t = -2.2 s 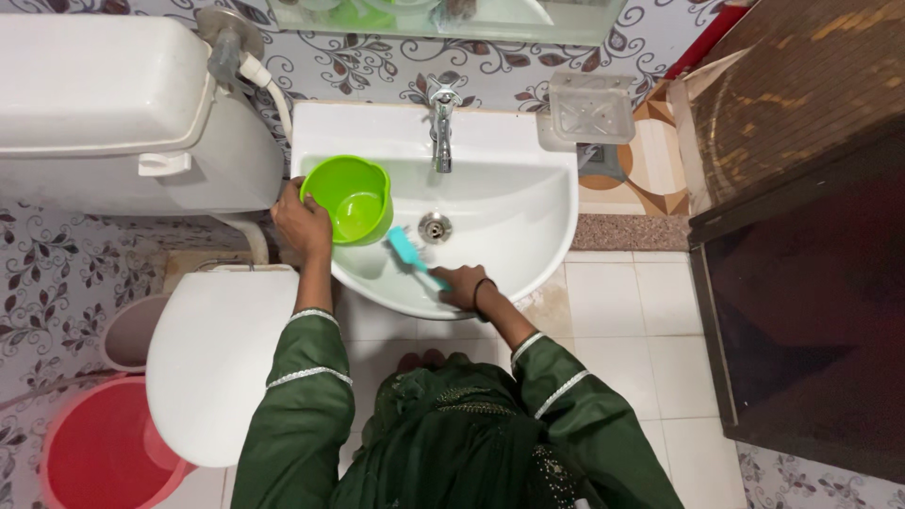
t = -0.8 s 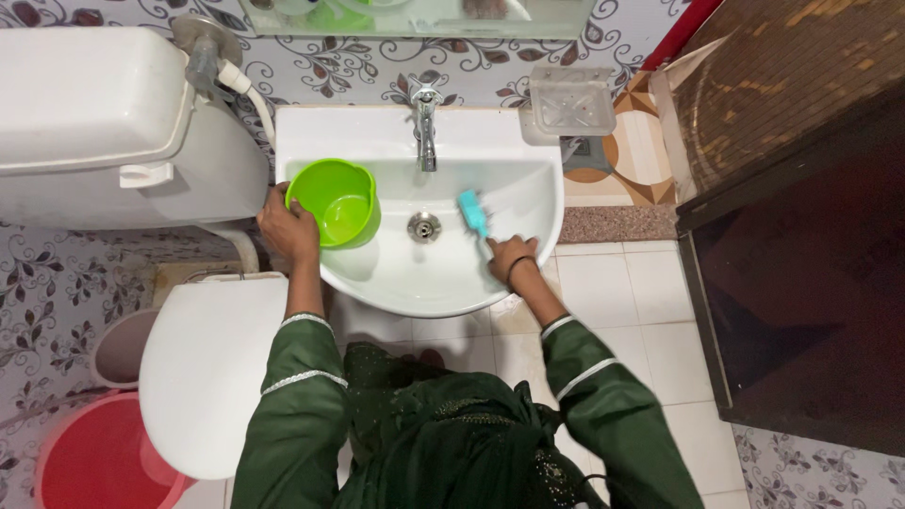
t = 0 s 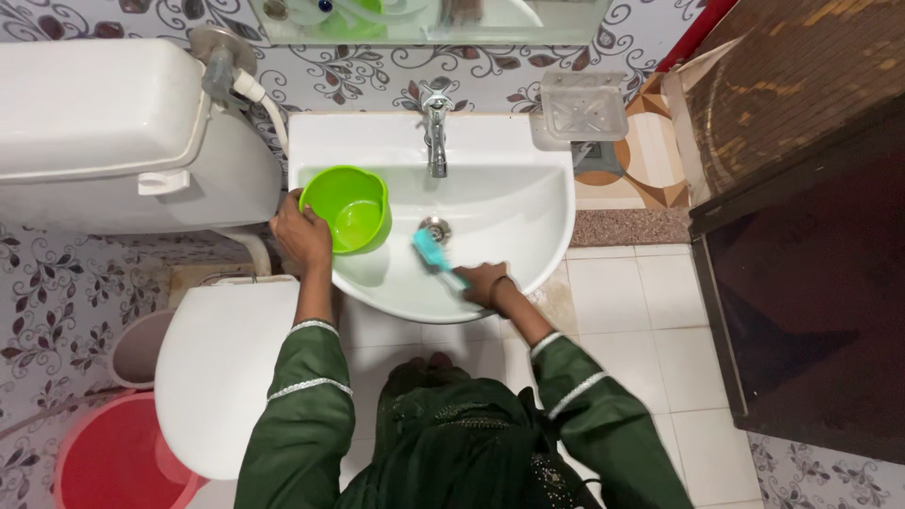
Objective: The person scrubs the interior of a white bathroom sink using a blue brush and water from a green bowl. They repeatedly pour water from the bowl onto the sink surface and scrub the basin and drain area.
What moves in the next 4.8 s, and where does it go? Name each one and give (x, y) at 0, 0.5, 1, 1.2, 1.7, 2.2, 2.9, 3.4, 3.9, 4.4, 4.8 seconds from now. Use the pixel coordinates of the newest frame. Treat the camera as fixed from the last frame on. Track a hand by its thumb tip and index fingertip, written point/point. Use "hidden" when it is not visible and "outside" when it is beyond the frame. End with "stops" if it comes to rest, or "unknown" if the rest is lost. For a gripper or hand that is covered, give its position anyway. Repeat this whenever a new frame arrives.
blue scrub brush: (438, 260) (431, 262) (416, 266) (498, 224) (491, 230) (499, 224) (439, 257) (439, 262) (440, 258) (446, 250) (492, 225)
right hand: (467, 293)/(455, 270) (459, 299)/(447, 274) (448, 301)/(436, 276) (506, 271)/(502, 247) (508, 272)/(503, 246) (510, 271)/(504, 247) (460, 294)/(451, 270) (463, 297)/(452, 272) (465, 293)/(455, 268) (468, 289)/(460, 264) (508, 268)/(505, 240)

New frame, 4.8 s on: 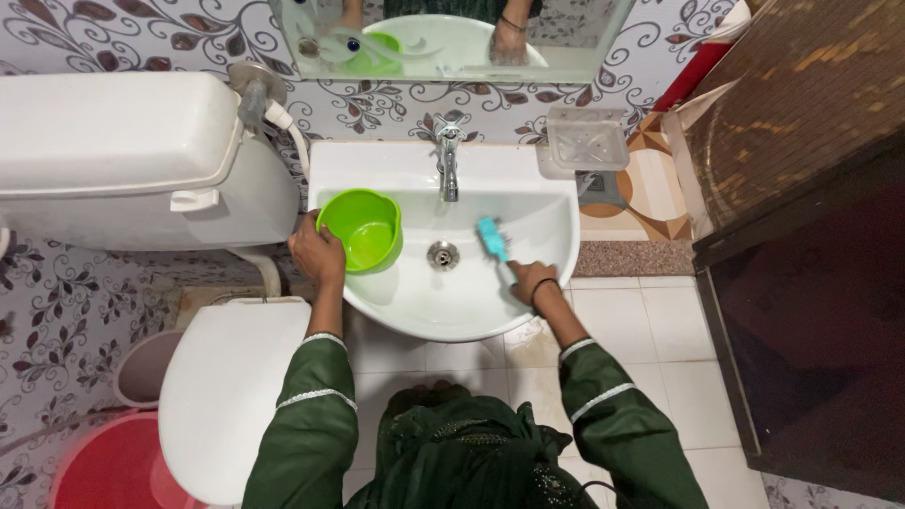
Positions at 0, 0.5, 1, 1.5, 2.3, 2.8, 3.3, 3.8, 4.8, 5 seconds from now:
blue scrub brush: (496, 247) (490, 250) (482, 255) (476, 261) (463, 273) (457, 274) (462, 275) (462, 272) (452, 280) (498, 249)
right hand: (512, 289)/(508, 262) (501, 294)/(498, 269) (498, 294)/(494, 269) (490, 297)/(486, 273) (487, 310)/(477, 285) (482, 312)/(472, 286) (485, 312)/(476, 286) (483, 308)/(477, 283) (477, 314)/(468, 290) (515, 290)/(506, 266)

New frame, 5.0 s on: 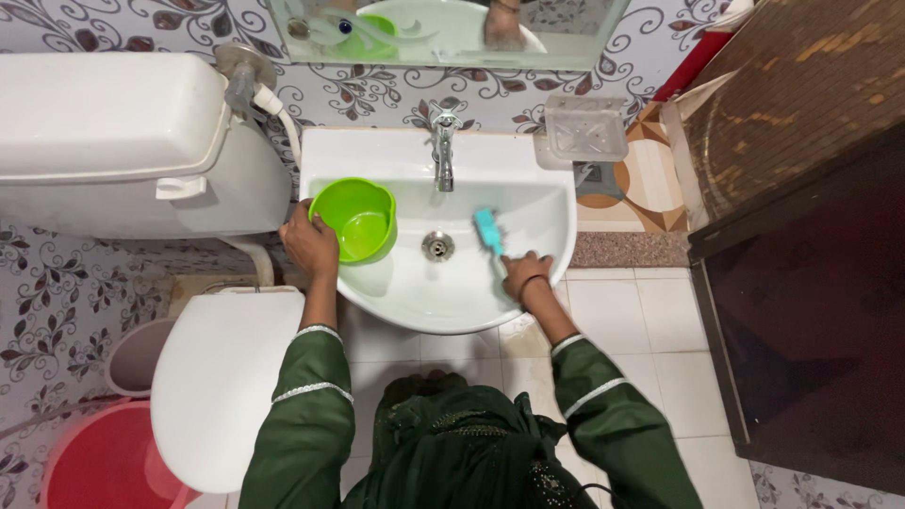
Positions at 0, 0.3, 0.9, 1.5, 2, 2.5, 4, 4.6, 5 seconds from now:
blue scrub brush: (493, 240) (443, 271) (483, 254) (496, 238) (496, 238) (494, 240) (494, 239) (445, 271) (498, 241)
right hand: (509, 282)/(501, 258) (474, 307)/(458, 283) (496, 292)/(493, 268) (505, 285)/(499, 260) (510, 281)/(504, 255) (502, 287)/(499, 261) (508, 281)/(504, 256) (470, 304)/(463, 279) (509, 281)/(506, 255)

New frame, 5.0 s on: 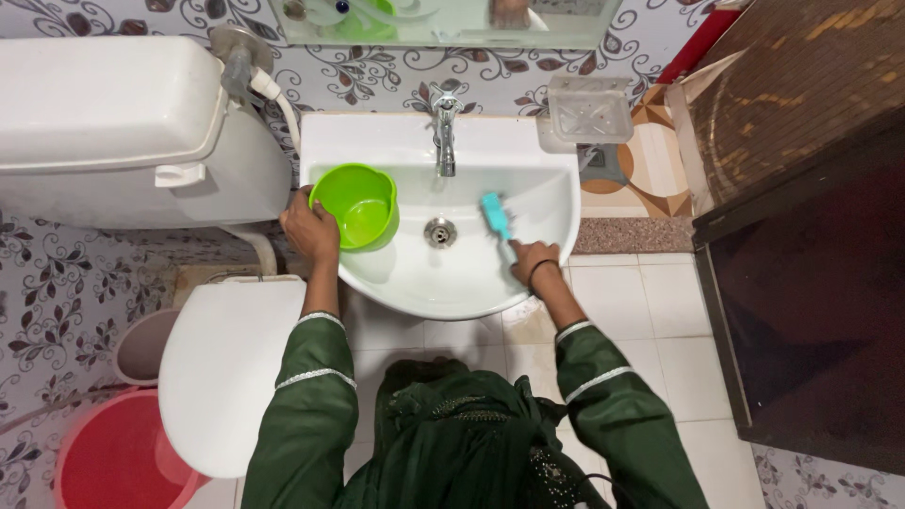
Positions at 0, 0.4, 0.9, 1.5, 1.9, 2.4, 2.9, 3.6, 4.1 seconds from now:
green plastic bowl with handle: (353, 208) (355, 209) (354, 207) (365, 217) (380, 208) (388, 219) (376, 214) (351, 210) (352, 211)
blue scrub brush: (501, 226) (487, 242) (468, 251) (494, 246) (441, 224) (421, 232) (484, 229) (482, 230) (445, 248)
left hand: (318, 205)/(312, 190) (318, 206)/(311, 190) (316, 204)/(309, 188) (328, 194)/(324, 187) (371, 173)/(376, 171) (419, 184)/(416, 189) (364, 179)/(363, 173) (311, 201)/(302, 203) (314, 204)/(305, 207)
right hand: (512, 266)/(509, 240) (501, 279)/(496, 254) (491, 289)/(481, 264) (521, 287)/(516, 260) (503, 262)/(486, 239) (445, 249)/(433, 230) (520, 263)/(514, 239) (493, 273)/(486, 261) (472, 276)/(462, 261)

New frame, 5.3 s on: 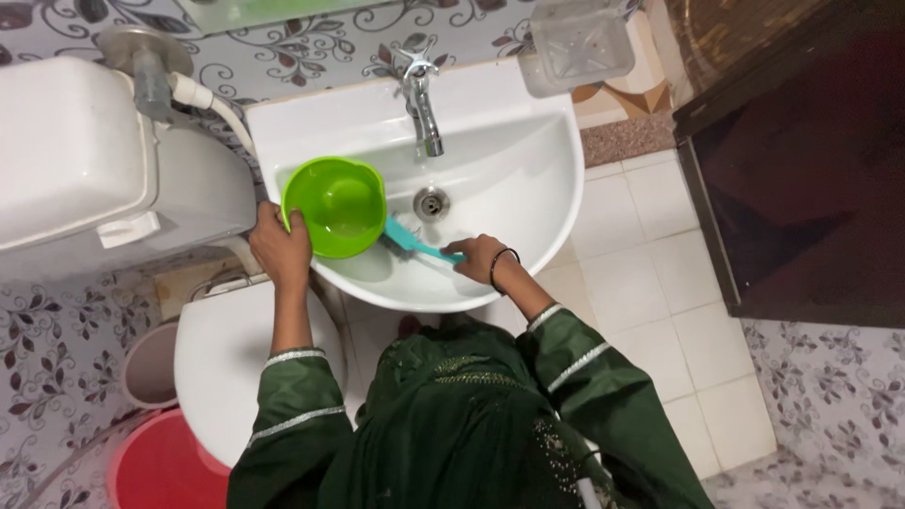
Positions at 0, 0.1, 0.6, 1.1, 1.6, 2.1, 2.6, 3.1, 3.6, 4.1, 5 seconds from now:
green plastic bowl with handle: (335, 206) (332, 207) (326, 214) (338, 207) (366, 225) (393, 223) (402, 177) (340, 200) (348, 204) (339, 197) (338, 196)
blue scrub brush: (417, 245) (449, 236) (489, 197) (488, 201) (451, 232) (446, 258) (467, 229) (492, 187) (498, 184) (457, 215) (421, 247)
left hand: (294, 211)/(282, 216) (291, 211)/(280, 214) (290, 219)/(278, 217) (301, 213)/(289, 208) (323, 221)/(315, 210) (366, 222)/(374, 190) (394, 216)/(416, 191) (295, 211)/(284, 195) (313, 217)/(296, 192) (304, 214)/(283, 182) (301, 212)/(280, 181)
right hand: (464, 266)/(451, 250) (492, 247)/(478, 235) (521, 223)/(507, 207) (516, 227)/(508, 216) (494, 248)/(479, 235) (494, 268)/(476, 252) (511, 244)/(494, 233) (519, 220)/(506, 204) (522, 218)/(507, 204) (499, 237)/(484, 219) (470, 270)/(453, 252)

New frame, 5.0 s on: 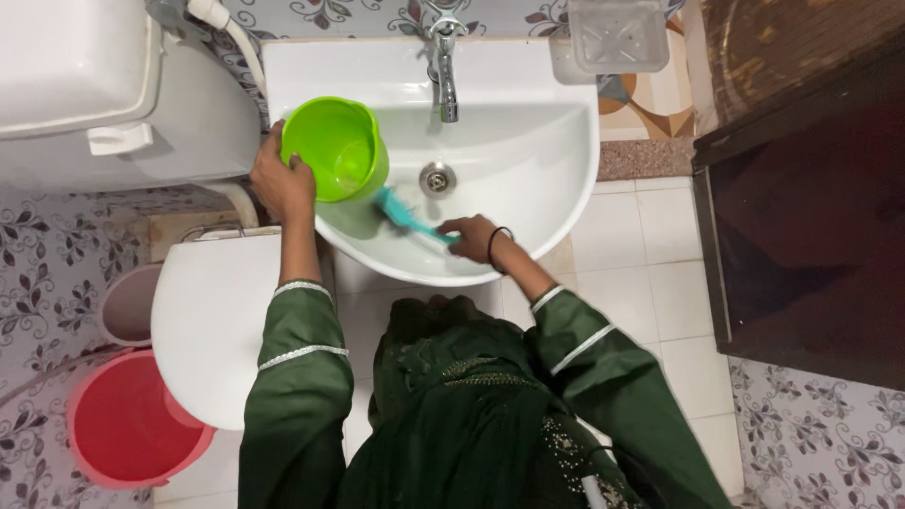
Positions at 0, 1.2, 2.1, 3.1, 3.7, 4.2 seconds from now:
green plastic bowl with handle: (335, 150) (327, 148) (330, 150) (328, 150) (327, 145) (354, 170)
blue scrub brush: (412, 221) (488, 178) (507, 166) (461, 188) (401, 201) (445, 195)
left hand: (295, 158)/(278, 121) (288, 150)/(272, 120) (290, 153)/(275, 124) (287, 152)/(272, 124) (287, 145)/(273, 118) (453, 232)/(446, 211)
right hand: (456, 252)/(443, 232) (500, 222)/(494, 200) (519, 219)/(513, 199) (485, 231)/(476, 201) (429, 243)/(417, 220) (460, 245)/(459, 229)

